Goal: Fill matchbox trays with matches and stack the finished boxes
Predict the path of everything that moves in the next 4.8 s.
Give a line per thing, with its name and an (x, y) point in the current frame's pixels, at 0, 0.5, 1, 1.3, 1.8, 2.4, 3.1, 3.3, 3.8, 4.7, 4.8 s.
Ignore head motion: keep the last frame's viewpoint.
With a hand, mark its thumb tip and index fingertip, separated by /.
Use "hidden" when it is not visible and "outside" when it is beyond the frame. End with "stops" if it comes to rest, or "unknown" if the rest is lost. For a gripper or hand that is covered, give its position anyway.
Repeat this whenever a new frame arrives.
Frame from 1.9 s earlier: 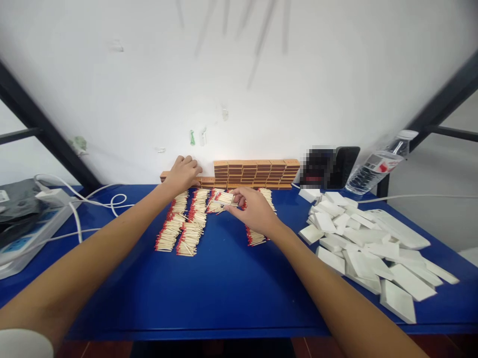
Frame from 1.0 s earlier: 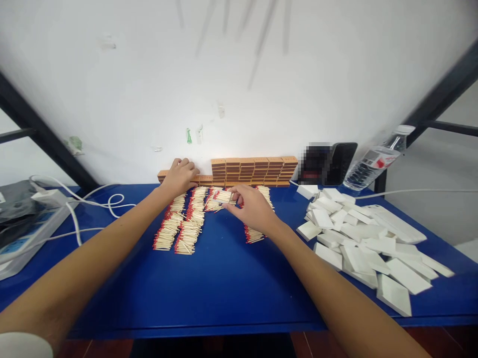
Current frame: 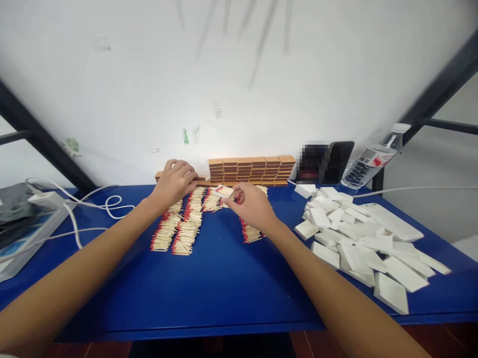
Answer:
white matchbox tray: (223, 193) (215, 199) (212, 202) (212, 202) (212, 201) (215, 206) hidden hidden hidden hidden hidden
orange matchbox sleeve: hidden (196, 194) (197, 195) (196, 196) (198, 197) (204, 205) (200, 206) (198, 189) (191, 179) stops
left hand: (196, 179)/(198, 180) (192, 199)/(199, 196) (192, 203)/(198, 199) (192, 206)/(198, 199) (195, 206)/(198, 199) (202, 210)/(202, 197) (202, 210)/(197, 197) (168, 185)/(163, 178) (169, 189)/(162, 183) (167, 189)/(159, 180) (165, 187)/(154, 176)
right hand: (223, 200)/(232, 196) (215, 208)/(225, 202) (211, 210)/(222, 204) (211, 210)/(222, 204) (210, 211)/(220, 202) (204, 218)/(216, 204) (208, 217)/(210, 206) (203, 196)/(208, 194) (197, 182)/(200, 187) (203, 180)/(207, 180) (208, 178)/(210, 180)

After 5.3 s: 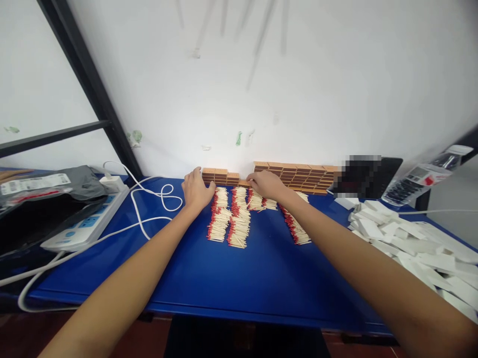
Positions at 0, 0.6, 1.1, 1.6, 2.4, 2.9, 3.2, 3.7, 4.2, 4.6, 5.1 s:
white matchbox tray: hidden hidden hidden hidden (342, 196) (261, 207) (261, 205) (246, 190) (249, 196) (249, 199) (251, 202)
left hand: (210, 182)/(203, 168) (211, 184)/(202, 171) (212, 186)/(202, 174) (211, 180)/(204, 166) (240, 192)/(243, 184) (258, 208)/(255, 201) (258, 209)/(253, 201) (243, 197)/(239, 191) (245, 202)/(242, 196) (246, 205)/(243, 196) (249, 208)/(244, 199)
right hand: (251, 182)/(248, 184) (247, 183)/(246, 185) (244, 184)/(241, 188) (263, 183)/(267, 188) (341, 202)/(348, 202) (264, 209)/(262, 211) (265, 208)/(262, 208) (266, 209)/(263, 208) (267, 212)/(269, 215) (268, 215)/(270, 217) (267, 215)/(270, 219)

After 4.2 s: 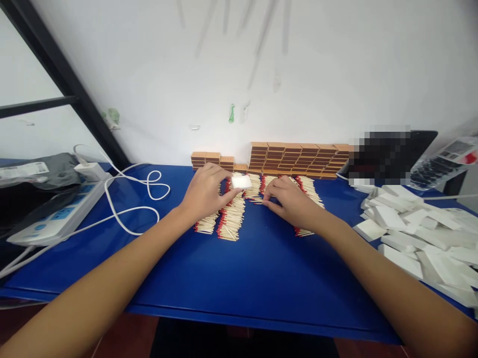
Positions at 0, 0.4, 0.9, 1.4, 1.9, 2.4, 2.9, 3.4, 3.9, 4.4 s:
white matchbox tray: (241, 182) (241, 187) (244, 189) (251, 194) (251, 195) (243, 181) (244, 182) (245, 183) (246, 185) (252, 191)
small bunch of red-tipped matches: hidden (257, 204) (259, 206) (254, 194) hidden hidden hidden hidden hidden hidden
left hand: (238, 189)/(234, 182) (239, 193)/(235, 183) (241, 196)/(237, 186) (247, 205)/(245, 189) (251, 206)/(248, 191) (242, 189)/(237, 179) (243, 189)/(237, 180) (243, 191)/(236, 180) (243, 194)/(240, 181) (250, 201)/(249, 187)
right hand: (263, 200)/(265, 204) (264, 203)/(267, 206) (264, 203)/(267, 208) (261, 195)/(263, 201) (259, 197)/(259, 201) (261, 202)/(264, 205) (260, 200)/(260, 203) (262, 200)/(263, 202) (267, 191)/(266, 195) (262, 193)/(258, 198)

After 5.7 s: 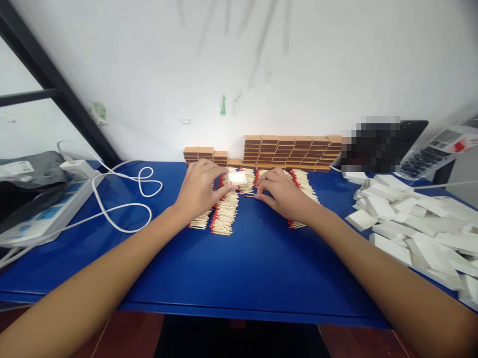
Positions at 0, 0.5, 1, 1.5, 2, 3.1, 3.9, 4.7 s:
white matchbox tray: (237, 178) (237, 178) (236, 178) (238, 178) (237, 178) (235, 175) (236, 175) (246, 189)
left hand: (235, 187)/(229, 175) (235, 186)/(229, 175) (234, 186)/(228, 176) (235, 186)/(230, 176) (235, 185)/(230, 176) (233, 183)/(226, 175) (235, 184)/(227, 174) (248, 201)/(243, 187)
right hand: (256, 194)/(259, 197) (253, 192)/(255, 197) (255, 194)/(257, 199) (254, 200)/(254, 200) (255, 196)/(258, 200) (251, 195)/(247, 194) (250, 196)/(251, 200) (252, 187)/(252, 192)

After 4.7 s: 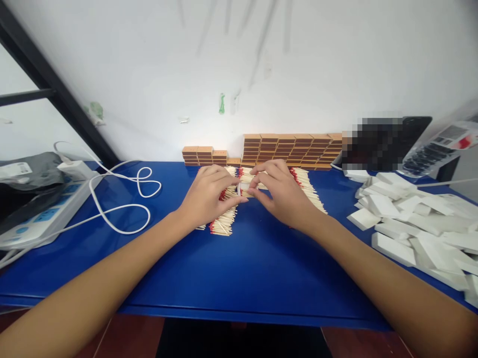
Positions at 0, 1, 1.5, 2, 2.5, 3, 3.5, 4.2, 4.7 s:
white matchbox tray: (246, 189) (236, 175) (237, 177) (245, 189) (233, 170) (234, 173) (236, 178) (239, 179) (233, 173)
left hand: (247, 200)/(242, 186) (234, 184)/(227, 176) (234, 186)/(228, 176) (244, 199)/(241, 185) (230, 177)/(225, 167) (232, 182)/(226, 172) (235, 186)/(230, 174) (239, 186)/(231, 176) (233, 179)/(225, 173)

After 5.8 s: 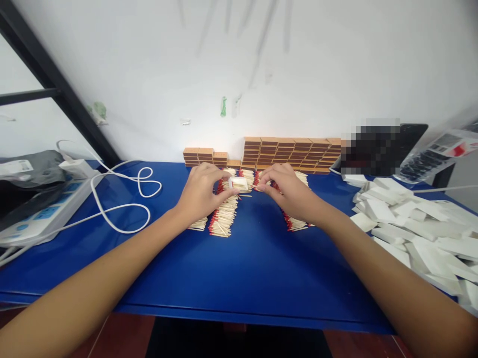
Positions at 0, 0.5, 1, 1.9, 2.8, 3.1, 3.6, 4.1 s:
white matchbox tray: (238, 184) (247, 192) (235, 176) (235, 179) (234, 177) (235, 178) (236, 179) (247, 189)
red-tipped match: hidden hidden hidden hidden hidden hidden (248, 199) (248, 187)
left hand: (239, 192)/(232, 181) (252, 199)/(240, 191) (235, 181)/(227, 176) (235, 186)/(228, 178) (236, 183)/(229, 178) (236, 184)/(228, 178) (235, 186)/(229, 179) (251, 198)/(243, 190)
right hand: (258, 186)/(260, 190) (252, 192)/(254, 196) (251, 192)/(253, 194) (253, 193)/(256, 199) (253, 190)/(249, 192) (250, 194)/(245, 195) (253, 194)/(256, 199) (249, 187)/(249, 192)

